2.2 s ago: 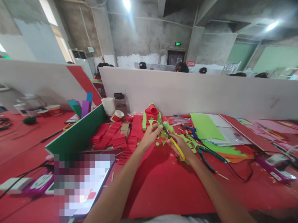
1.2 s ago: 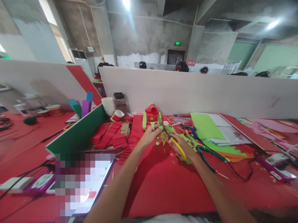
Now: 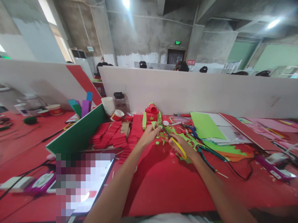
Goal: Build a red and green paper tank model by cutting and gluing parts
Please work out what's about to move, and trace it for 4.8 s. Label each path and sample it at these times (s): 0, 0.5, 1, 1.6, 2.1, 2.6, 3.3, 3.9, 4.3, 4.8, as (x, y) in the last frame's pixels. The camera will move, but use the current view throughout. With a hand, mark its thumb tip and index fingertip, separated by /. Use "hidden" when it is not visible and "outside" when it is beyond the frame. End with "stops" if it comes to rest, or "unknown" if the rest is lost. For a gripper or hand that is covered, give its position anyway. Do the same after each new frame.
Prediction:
yellow-handled scissors: (173, 139) (173, 138) (173, 139) (173, 140) (173, 139) (185, 132) (180, 135) (184, 149) (178, 157) (178, 157)
green paper sheet with round cutouts: (164, 132) (165, 132) (166, 132) (167, 135) (166, 132) (178, 125) (174, 130) (161, 122) (165, 126) (184, 139)
left hand: (163, 128)/(159, 132) (163, 127)/(159, 133) (163, 128)/(159, 135) (162, 130)/(159, 134) (163, 130)/(159, 136) (164, 130)/(159, 135) (173, 143)/(171, 146) (152, 120)/(151, 120) (156, 123)/(156, 123) (166, 127)/(165, 130)
right hand: (168, 140)/(166, 141) (167, 141)/(167, 142) (166, 142)/(166, 141) (167, 142)/(168, 143) (167, 141)/(169, 142) (178, 132)/(179, 132) (174, 140)/(172, 137) (180, 155)/(176, 148) (178, 149)/(174, 142) (183, 130)/(184, 132)

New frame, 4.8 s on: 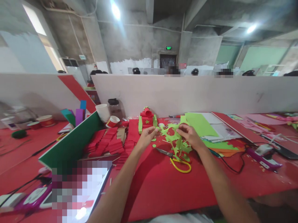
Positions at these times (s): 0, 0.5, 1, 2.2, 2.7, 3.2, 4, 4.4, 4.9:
green paper sheet with round cutouts: (177, 139) (189, 134) (203, 129) stops
small green paper circle: (158, 129) (158, 133) (158, 131) (181, 116) (179, 114) hidden hidden (166, 120) (163, 122)
red and green paper tank: (147, 121) (147, 121) (147, 121) (149, 122) (150, 124) (150, 128) (167, 134) (168, 139) (169, 139)
left hand: (160, 130)/(161, 132) (161, 134)/(160, 136) (159, 131)/(156, 131) (148, 117)/(146, 115) (145, 111)/(141, 112) (145, 116)/(143, 119) (154, 127)/(155, 124) (157, 131)/(158, 128) (159, 129)/(160, 129)

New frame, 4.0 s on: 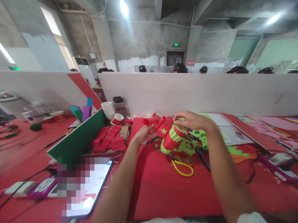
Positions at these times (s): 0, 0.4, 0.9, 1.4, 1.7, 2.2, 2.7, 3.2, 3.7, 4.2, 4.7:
red and green paper tank: (169, 134) (171, 139) stops
left hand: (156, 126)/(158, 124) (159, 130)/(160, 127) (162, 128)/(163, 128) (162, 128)/(163, 129) (162, 129)/(163, 129) (162, 130)/(163, 130) stops
right hand: (175, 124)/(176, 125) (170, 122)/(169, 123) (169, 124)/(167, 124) (171, 127)/(168, 127) (169, 127)/(168, 125) (169, 126)/(164, 123) (169, 126)/(165, 122) (168, 129)/(165, 124) (168, 124)/(165, 122) (169, 122)/(167, 120) (169, 122)/(168, 119)

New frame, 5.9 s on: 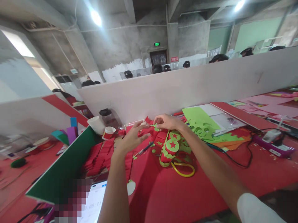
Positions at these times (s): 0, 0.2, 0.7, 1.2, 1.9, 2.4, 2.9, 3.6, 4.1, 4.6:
small green paper circle: (157, 129) (155, 129) (153, 132) (155, 131) (155, 132) (154, 131) (168, 112) hidden hidden hidden
red and green paper tank: (167, 143) (166, 144) (165, 146) (166, 146) (166, 146) (166, 146) (165, 142) (161, 142) stops
left hand: (150, 135)/(150, 129) (151, 137)/(152, 130) (153, 140)/(157, 132) (154, 141)/(158, 132) (154, 140)/(158, 131) (154, 140)/(160, 130) (152, 140)/(155, 133) (147, 142)/(151, 135) stops
right hand: (157, 128)/(154, 126) (157, 128)/(153, 126) (154, 130)/(151, 128) (155, 129)/(153, 126) (155, 129)/(152, 127) (155, 129)/(152, 127) (169, 110)/(169, 107) (179, 144)/(175, 139) (188, 132)/(189, 127) (192, 128)/(193, 126)

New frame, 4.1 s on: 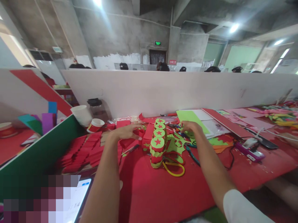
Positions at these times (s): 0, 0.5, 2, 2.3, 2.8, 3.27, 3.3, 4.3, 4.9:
green paper sheet with round cutouts: (190, 133) (191, 132) (188, 133) (190, 129) (188, 129) (181, 139) stops
blue hot glue gun: (177, 128) (177, 128) (178, 123) (180, 117) (182, 98) (175, 105) (177, 104) (163, 114) (158, 117)
right hand: (181, 133)/(181, 129) (184, 130)/(185, 128) (182, 129)/(184, 129) (182, 123)/(185, 124) (185, 107)/(184, 103) (175, 110)/(175, 109) (175, 110)/(176, 108) (160, 119)/(163, 121) (156, 122)/(162, 122)

